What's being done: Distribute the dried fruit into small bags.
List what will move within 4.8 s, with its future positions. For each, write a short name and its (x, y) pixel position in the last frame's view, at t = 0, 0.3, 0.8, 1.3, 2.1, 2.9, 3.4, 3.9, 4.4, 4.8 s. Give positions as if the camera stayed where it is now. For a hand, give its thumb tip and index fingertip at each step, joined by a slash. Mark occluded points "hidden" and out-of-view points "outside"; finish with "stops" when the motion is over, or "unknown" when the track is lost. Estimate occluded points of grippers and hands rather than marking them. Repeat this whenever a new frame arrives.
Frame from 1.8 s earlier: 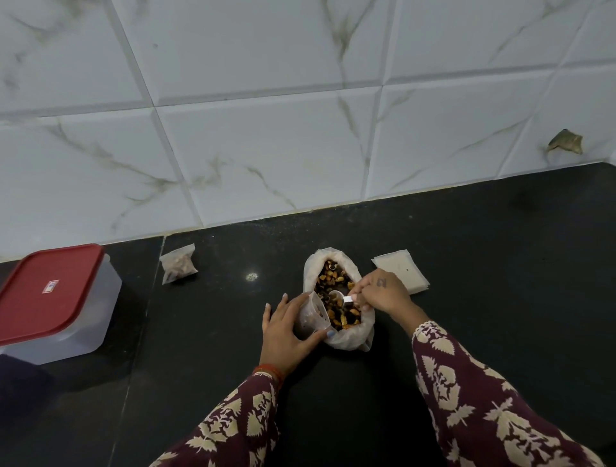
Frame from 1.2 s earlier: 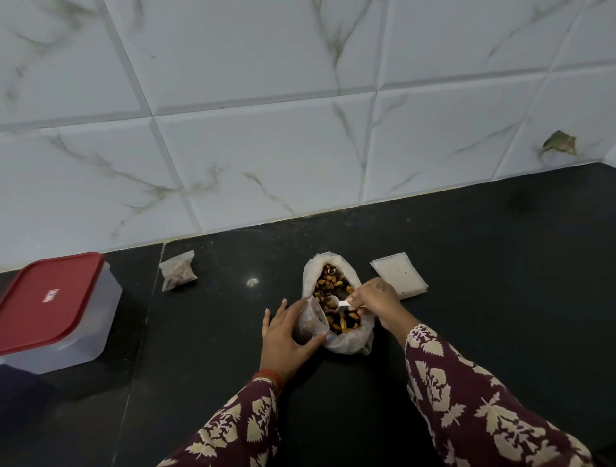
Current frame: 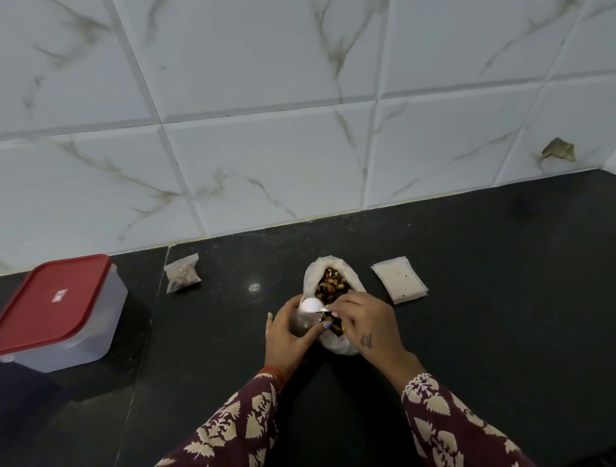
white plastic measuring spoon: (321, 308) (340, 286) (330, 286) (350, 292) (347, 304) (346, 311) (347, 307) (328, 306) (314, 316) (323, 305)
left hand: (329, 320)/(311, 296) (329, 322)/(309, 296) (327, 329)/(307, 297) (330, 333)/(309, 299) (332, 335)/(312, 300) (331, 336)/(311, 300) (331, 335)/(311, 298) (331, 328)/(314, 301) (325, 328)/(310, 304) (325, 329)/(310, 305)
right hand: (339, 307)/(329, 305) (349, 295)/(344, 284) (339, 291)/(330, 282) (358, 292)/(350, 284) (353, 299)/(347, 301) (353, 311)/(349, 311) (353, 310)/(349, 308) (338, 308)/(333, 301) (324, 326)/(321, 317) (336, 310)/(328, 301)

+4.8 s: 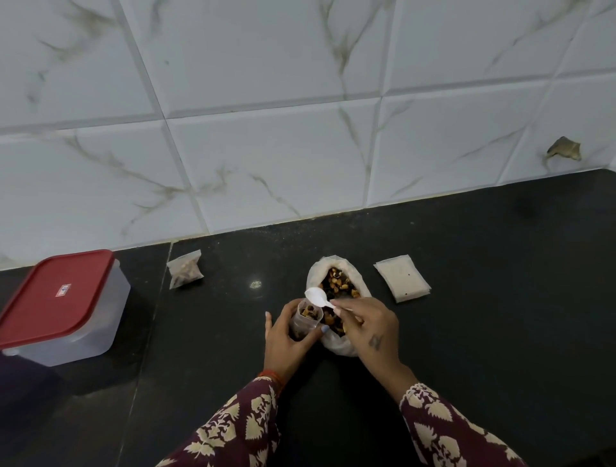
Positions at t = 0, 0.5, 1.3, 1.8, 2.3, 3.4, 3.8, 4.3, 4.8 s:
white plastic measuring spoon: (326, 302) (344, 309) (359, 310) stops
small clear zip bag: (306, 320) (305, 319) (281, 326) (273, 313) (276, 320) (272, 323) (275, 324) (277, 330) (272, 329)
left hand: (328, 326)/(313, 302) (327, 328)/(311, 303) (272, 306)/(276, 305) (247, 300)/(252, 296) (250, 303)/(257, 301) (255, 304)/(260, 307) (251, 306)/(258, 308) (266, 311)/(265, 314) (243, 311)/(256, 318)
right hand: (338, 307)/(331, 299) (346, 311)/(350, 297) (294, 320)/(287, 314) (288, 301)/(279, 298) (273, 303)/(273, 304) (264, 305)/(264, 304) (276, 304)/(272, 307) (275, 307)/(269, 312) (285, 306)/(275, 305)

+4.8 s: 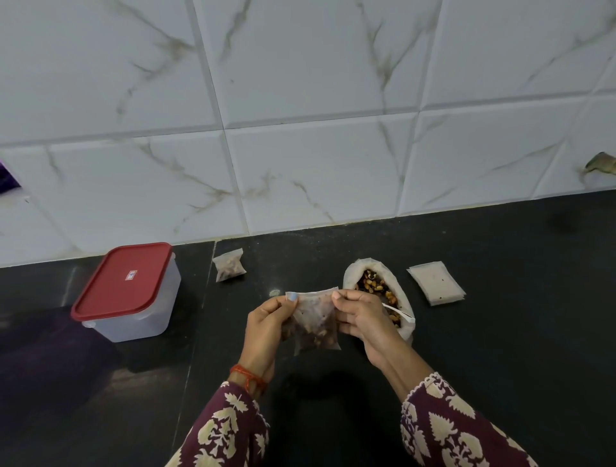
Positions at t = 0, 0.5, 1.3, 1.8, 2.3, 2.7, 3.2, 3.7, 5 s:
small clear zip bag: (314, 321) (307, 320) (252, 332) (230, 273) (227, 268) (227, 274) stops
small clear zip bag: (437, 283) (437, 283) (437, 283) (437, 283) (437, 283) (437, 283) (437, 283) (437, 283) (446, 270)
left hand: (295, 298)/(306, 304) (284, 301)/(297, 306) (217, 298)/(235, 310) (194, 242)/(217, 258) (233, 260)/(224, 257) (334, 278)/(322, 253) (430, 276)/(412, 244) (427, 273)/(411, 263) (432, 256)/(428, 242)
right hand: (332, 296)/(322, 295) (331, 301)/(325, 292) (269, 298)/(260, 313) (241, 240)/(233, 260) (256, 255)/(261, 248) (340, 284)/(341, 259) (444, 275)/(444, 244) (440, 272)/(431, 258) (448, 255)/(446, 252)

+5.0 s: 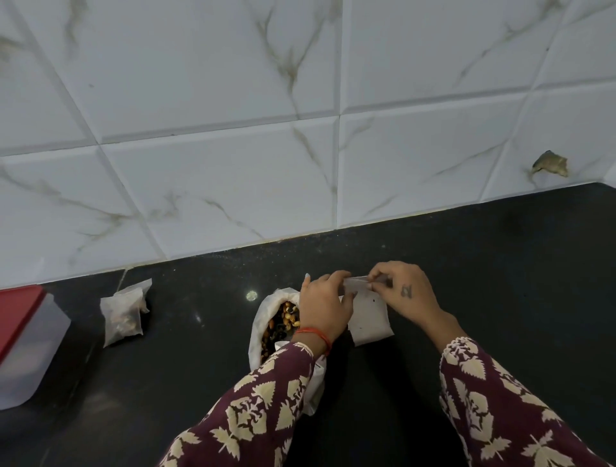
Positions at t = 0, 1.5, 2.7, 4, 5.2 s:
white plastic measuring spoon: hidden hidden (300, 340) (301, 325) (297, 353)
small clear zip bag: (366, 304) (221, 374) (231, 379) (240, 380) (240, 382)
left hand: (350, 288)/(347, 271) (242, 401)/(235, 331) (251, 391)/(239, 343) (259, 399)/(244, 342) (258, 400)/(245, 343)
right hand: (369, 285)/(367, 282) (231, 349)/(230, 353) (305, 350)/(306, 340) (313, 331)/(307, 330) (300, 352)/(298, 349)

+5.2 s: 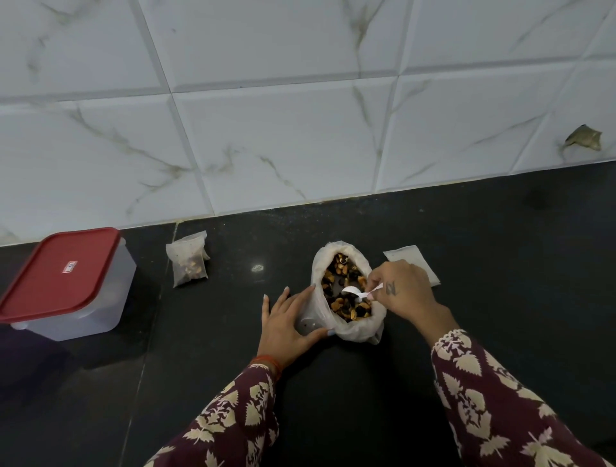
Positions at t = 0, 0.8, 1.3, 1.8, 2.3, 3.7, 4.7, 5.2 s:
white plastic measuring spoon: (361, 293) (349, 300) (351, 297) (359, 285) (341, 288) (352, 272) (353, 283) (355, 300)
small clear zip bag: (314, 314) (315, 314) (316, 315) (314, 306) (310, 299) (312, 299) (312, 305) (316, 308)
left hand: (333, 328)/(313, 283) (333, 328)/(316, 283) (334, 329)/(317, 284) (332, 319)/(314, 277) (335, 303)/(315, 269) (335, 307)/(317, 276) (325, 314)/(311, 285) (329, 323)/(311, 286)
right hand: (365, 291)/(363, 289) (352, 302)/(353, 299) (355, 301)/(356, 300) (367, 293)/(365, 289) (348, 289)/(348, 285) (362, 279)/(360, 269) (371, 285)/(362, 285) (369, 296)/(359, 297)

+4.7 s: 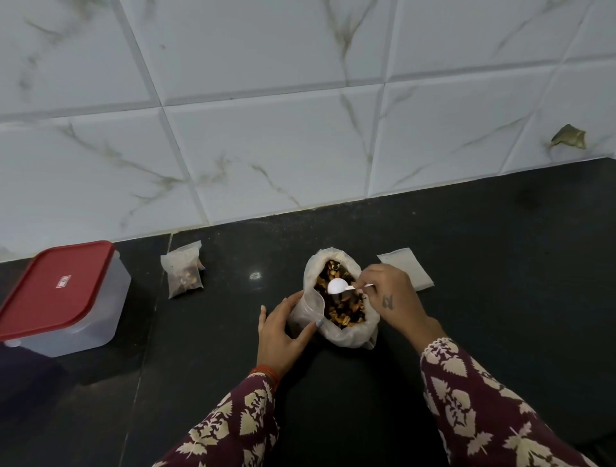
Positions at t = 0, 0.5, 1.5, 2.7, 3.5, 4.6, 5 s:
white plastic measuring spoon: (347, 287) (350, 305) (346, 297) (350, 305) (349, 306) (315, 300) (321, 291)
left hand: (320, 319)/(305, 291) (324, 328)/(305, 292) (320, 329)/(303, 292) (327, 333)/(306, 290) (326, 330)/(309, 291) (324, 309)/(303, 282) (322, 309)/(304, 282)
right hand: (365, 289)/(356, 289) (363, 299)/(354, 301) (354, 294)/(345, 290) (354, 297)/(356, 299) (357, 309)/(354, 306) (329, 303)/(324, 303) (338, 300)/(329, 298)

